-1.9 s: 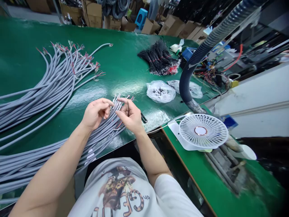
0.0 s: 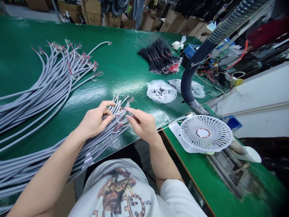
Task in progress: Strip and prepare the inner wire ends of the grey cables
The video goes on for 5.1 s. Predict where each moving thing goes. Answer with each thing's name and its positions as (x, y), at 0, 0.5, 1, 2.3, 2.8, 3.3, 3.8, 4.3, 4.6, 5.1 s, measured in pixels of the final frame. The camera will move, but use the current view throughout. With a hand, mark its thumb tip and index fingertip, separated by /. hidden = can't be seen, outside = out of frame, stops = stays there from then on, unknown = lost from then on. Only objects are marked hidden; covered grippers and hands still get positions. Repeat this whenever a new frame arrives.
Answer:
grey cable: (112, 118) (115, 122) (118, 135) (109, 110) (112, 112) (110, 111) (110, 110) (110, 110) (111, 110) (105, 105)
thin black-handled pick tool: (132, 115) (128, 117) (129, 122) (143, 118) (133, 110) (131, 114) (128, 109) (130, 107) (129, 104) (130, 107)
left hand: (113, 117)/(115, 106) (117, 123)/(120, 113) (117, 135)/(125, 117) (110, 105)/(108, 108) (115, 114)/(112, 112) (115, 113)/(111, 110) (114, 112)/(113, 109) (114, 112)/(114, 101) (113, 112)/(107, 91) (108, 108)/(104, 95)
right hand: (128, 116)/(123, 108) (125, 122)/(124, 126) (121, 135)/(122, 135) (121, 123)/(120, 120) (115, 111)/(117, 114) (114, 111)/(113, 113) (116, 112)/(115, 114) (119, 105)/(118, 109) (119, 104)/(109, 101) (116, 107)/(113, 107)

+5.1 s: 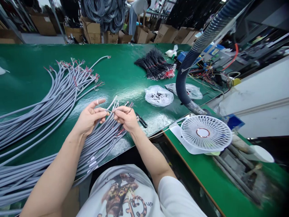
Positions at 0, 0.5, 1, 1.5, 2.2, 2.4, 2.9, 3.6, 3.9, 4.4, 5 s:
grey cable: (107, 111) (104, 112) (109, 118) (111, 121) (111, 121) (111, 121) (111, 123) (112, 124) (112, 123) (114, 122) (117, 121)
thin black-handled pick tool: (129, 111) (124, 111) (130, 109) (125, 118) (125, 120) (125, 120) (125, 120) (126, 123) (127, 121) (127, 120) (130, 120)
left hand: (109, 113)/(106, 102) (107, 111)/(106, 115) (111, 116)/(109, 121) (113, 118)/(110, 126) (113, 120)/(107, 128) (114, 120)/(106, 129) (113, 120)/(106, 129) (115, 122)/(106, 131) (115, 121)/(107, 130) (116, 120)/(117, 121) (117, 119)/(117, 120)
right hand: (116, 111)/(114, 112) (118, 109)/(118, 113) (133, 109)/(125, 104) (128, 119)/(119, 117) (128, 120)/(118, 119) (127, 119)/(118, 119) (124, 121)/(118, 122) (124, 123)/(118, 123) (123, 124)/(118, 123) (123, 123)/(119, 120) (127, 123)/(124, 120)

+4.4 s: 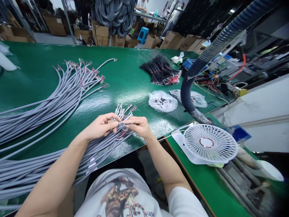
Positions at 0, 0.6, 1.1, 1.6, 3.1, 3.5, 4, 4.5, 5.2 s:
grey cable: (117, 125) (120, 123) (111, 114) (110, 115) (114, 123) (118, 128) stops
thin black-handled pick tool: (130, 124) (133, 124) (129, 116) (121, 114) (123, 111) (143, 113) (133, 128) stops
left hand: (119, 123)/(120, 123) (120, 121)/(120, 123) (112, 114)/(110, 114) (111, 113)/(109, 113) (115, 122)/(116, 126) (118, 128)/(119, 126) (119, 128)/(119, 123) stops
right hand: (126, 126)/(122, 123) (130, 126)/(127, 123) (118, 120)/(121, 111) (109, 117)/(113, 117) (114, 109)/(118, 112) (145, 114)/(138, 112) (136, 130)/(127, 126) (134, 130)/(125, 127) (130, 131)/(124, 129)

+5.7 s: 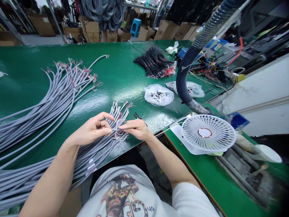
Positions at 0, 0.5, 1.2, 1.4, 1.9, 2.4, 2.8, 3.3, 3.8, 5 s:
grey cable: (112, 131) (111, 131) (112, 128) (113, 128) (114, 127) (120, 122) (115, 122) (108, 123) (109, 123) (110, 117)
thin black-handled pick tool: (127, 128) (124, 132) (121, 127) (120, 127) (122, 124) (124, 122) (140, 111) (138, 120) (139, 116) (129, 123)
left hand: (112, 129)/(113, 121) (112, 131)/(112, 121) (113, 128)/(113, 127) (113, 128)/(117, 127) (114, 127)/(119, 127) (120, 123)/(120, 125) (116, 121)/(114, 125) (107, 118)/(106, 120) (105, 119)/(105, 122) (105, 113)/(103, 114)
right hand: (124, 131)/(117, 129) (122, 132)/(116, 130) (123, 127)/(117, 124) (124, 127)/(119, 124) (124, 125)/(120, 122) (123, 121)/(118, 119) (136, 103)/(133, 102) (123, 114)/(115, 123) (119, 119)/(115, 119) (109, 120)/(108, 123)

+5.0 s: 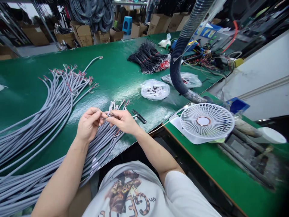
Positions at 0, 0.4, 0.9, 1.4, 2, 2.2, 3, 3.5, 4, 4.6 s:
grey cable: (107, 116) (105, 119) (106, 117) (98, 120) (98, 118) (99, 117) (108, 121) (117, 124) (117, 124) (119, 123)
thin black-handled pick tool: (116, 116) (113, 118) (111, 118) (126, 106) (138, 105) (142, 107) stops
black thread snips: (140, 117) (140, 117) (140, 117) (140, 117) (140, 117) (142, 112) (151, 110) hidden (139, 119) (139, 120)
left hand: (101, 112)/(99, 114) (94, 111)/(95, 105) (105, 114)/(105, 115) (93, 107)/(94, 113) (102, 113)/(100, 107) (101, 108)/(100, 109) (108, 111)/(106, 111) (121, 120)/(118, 120) (120, 117)/(118, 120) (122, 120)/(121, 122)
right hand: (105, 119)/(105, 122) (107, 119)/(112, 125) (108, 119)/(108, 123) (125, 106)/(129, 112) (138, 109)/(137, 107) (136, 115)/(136, 112) (142, 110)/(141, 108) (123, 118)/(123, 115) (126, 122)/(120, 115) (128, 125)/(121, 116)

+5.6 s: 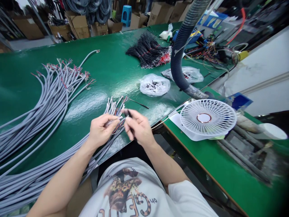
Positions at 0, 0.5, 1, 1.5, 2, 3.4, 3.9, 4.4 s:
grey cable: (117, 122) (121, 123) (121, 125) (120, 126) (120, 128) (114, 119) (115, 119) (111, 116)
black thread snips: (130, 119) (131, 123) (129, 122) (129, 124) (130, 128) (131, 118) (128, 118) (128, 112)
left hand: (119, 121)/(120, 121) (122, 124)/(123, 125) (123, 127)/(123, 128) (122, 126)/(122, 129) (123, 130)/(123, 132) (114, 118)/(116, 119) (117, 120)/(118, 120) (113, 116)/(113, 115)
right hand: (127, 116)/(122, 109) (127, 124)/(124, 122) (127, 123)/(125, 123) (129, 125)/(126, 125) (130, 127)/(130, 129) (116, 120)/(122, 121) (123, 118)/(120, 120) (115, 113)/(118, 116)

